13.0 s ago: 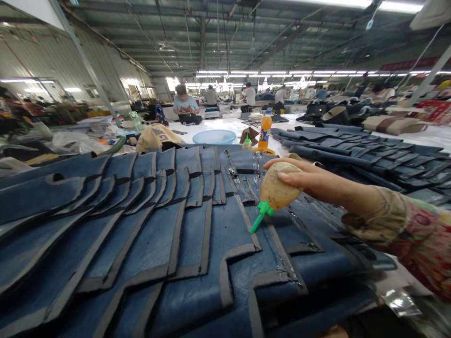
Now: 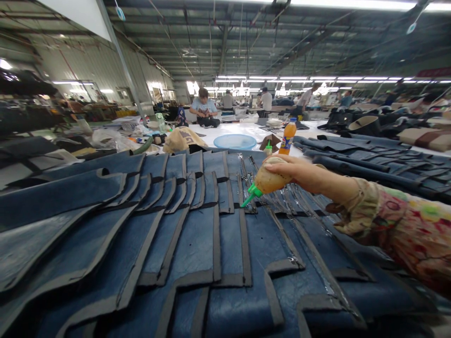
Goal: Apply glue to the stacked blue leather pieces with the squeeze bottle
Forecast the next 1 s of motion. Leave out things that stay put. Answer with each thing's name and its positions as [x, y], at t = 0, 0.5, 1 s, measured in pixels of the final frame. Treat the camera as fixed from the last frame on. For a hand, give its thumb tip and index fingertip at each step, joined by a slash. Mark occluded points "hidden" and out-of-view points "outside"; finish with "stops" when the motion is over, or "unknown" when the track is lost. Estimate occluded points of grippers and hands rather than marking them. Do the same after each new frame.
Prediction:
yellowish glue squeeze bottle with green nozzle: [269, 178] [269, 179] [279, 202]
right hand: [263, 165]/[260, 166] [266, 169]/[262, 166] [273, 191]/[263, 180]

